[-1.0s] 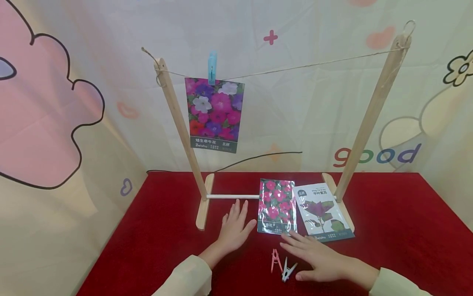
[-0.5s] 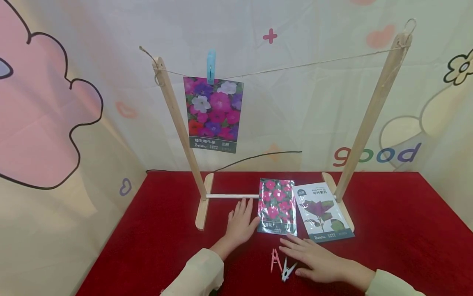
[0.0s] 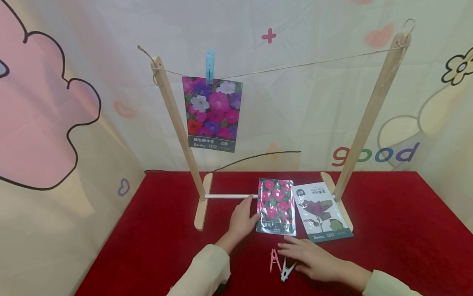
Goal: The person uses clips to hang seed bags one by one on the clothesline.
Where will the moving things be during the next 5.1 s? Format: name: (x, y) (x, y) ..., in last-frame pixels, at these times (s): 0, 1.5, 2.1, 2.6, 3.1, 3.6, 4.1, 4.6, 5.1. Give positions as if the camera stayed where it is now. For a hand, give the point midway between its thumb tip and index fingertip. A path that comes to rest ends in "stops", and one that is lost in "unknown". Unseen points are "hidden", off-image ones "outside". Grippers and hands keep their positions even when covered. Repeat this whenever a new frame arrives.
pink flower seed packet: (276, 206) (276, 206) (275, 205) (273, 205) (270, 202) (267, 200) (267, 197) (270, 194) (271, 188)
grey clothespin: (286, 271) (286, 270) (285, 271) (284, 271) (286, 265) (288, 256) (293, 244) (293, 234) (295, 224)
left hand: (257, 200) (258, 197) (258, 196) (257, 196) (254, 195) (251, 194) (250, 193) (251, 190) (252, 185)
right hand: (284, 253) (286, 254) (287, 256) (286, 256) (287, 250) (289, 242) (293, 232) (295, 224) (297, 215)

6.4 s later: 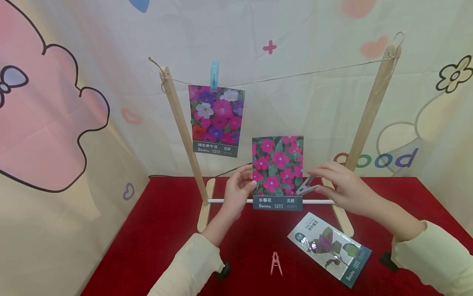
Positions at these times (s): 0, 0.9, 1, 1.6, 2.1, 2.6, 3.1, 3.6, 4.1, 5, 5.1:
pink flower seed packet: (278, 173) (281, 159) (280, 157) (279, 147) (277, 139) (279, 132) (278, 129) (277, 124) (277, 121) stops
grey clothespin: (305, 187) (311, 159) (311, 154) (311, 130) (310, 114) (309, 99) (307, 86) (301, 76) (297, 70) (288, 71) (287, 71)
left hand: (256, 173) (257, 160) (256, 158) (255, 151) (254, 145) (255, 139) (253, 136) (253, 132) (252, 130) stops
right hand: (309, 181) (313, 154) (316, 150) (316, 127) (315, 110) (314, 96) (313, 82) (306, 74) (301, 68) (292, 65) (292, 65)

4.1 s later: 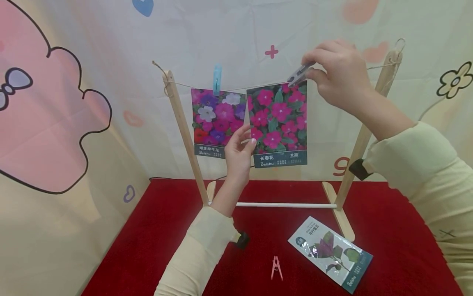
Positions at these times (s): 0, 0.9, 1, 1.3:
grey clothespin: (299, 75) (290, 75) (289, 75) hidden
right hand: (303, 72) (294, 69) (294, 70) unknown

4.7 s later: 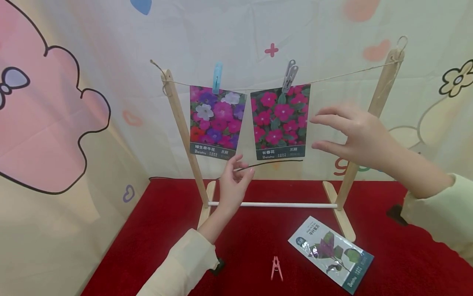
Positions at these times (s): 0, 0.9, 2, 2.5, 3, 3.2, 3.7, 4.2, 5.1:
left hand: (250, 161) (254, 176) (256, 190) (256, 198) (256, 203) (256, 205) (255, 209) (258, 212) (267, 219)
right hand: (309, 135) (307, 166) (297, 209) (292, 221) (292, 233) (290, 238) (286, 250) (281, 260) (275, 267)

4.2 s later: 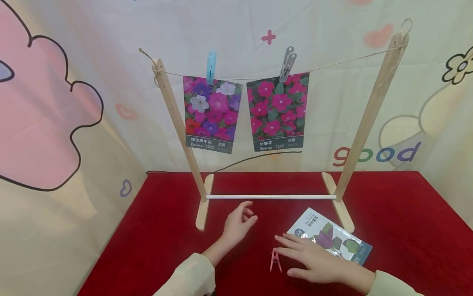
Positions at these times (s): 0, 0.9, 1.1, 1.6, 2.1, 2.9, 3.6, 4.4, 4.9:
pink clothespin: (275, 261) hidden hidden hidden hidden (288, 269) (288, 269) (289, 262) (292, 265)
left hand: (256, 205) (265, 212) (269, 213) (280, 218) (288, 222) (295, 228) (295, 225) (291, 220) (291, 219)
right hand: (279, 253) (274, 260) (272, 260) (272, 263) (277, 269) (284, 267) (284, 264) (289, 263) (295, 263)

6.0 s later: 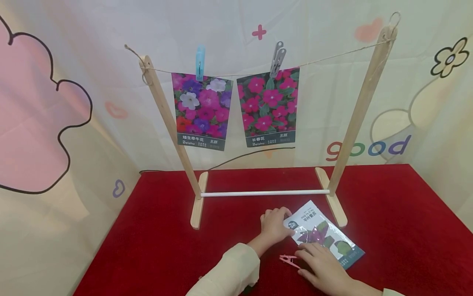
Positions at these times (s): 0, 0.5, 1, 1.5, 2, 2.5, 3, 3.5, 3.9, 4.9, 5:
white seed packet with purple leaves: (323, 235) (322, 235) (321, 234) (318, 233) (312, 229) (307, 224) (304, 221) (304, 217) (302, 211) (302, 202) (303, 200)
pink clothespin: (289, 260) (290, 258) (290, 254) (290, 250) (290, 243) (292, 234) (297, 222) (299, 212) (302, 202) (313, 174) (315, 170)
left hand: (291, 218) (291, 216) (292, 213) (290, 211) (286, 203) (284, 196) (284, 190) (283, 182) (282, 177) (279, 167) (279, 165)
right hand: (294, 256) (294, 250) (293, 245) (292, 240) (294, 235) (293, 225) (297, 214) (303, 205) (305, 196) (317, 170) (318, 167)

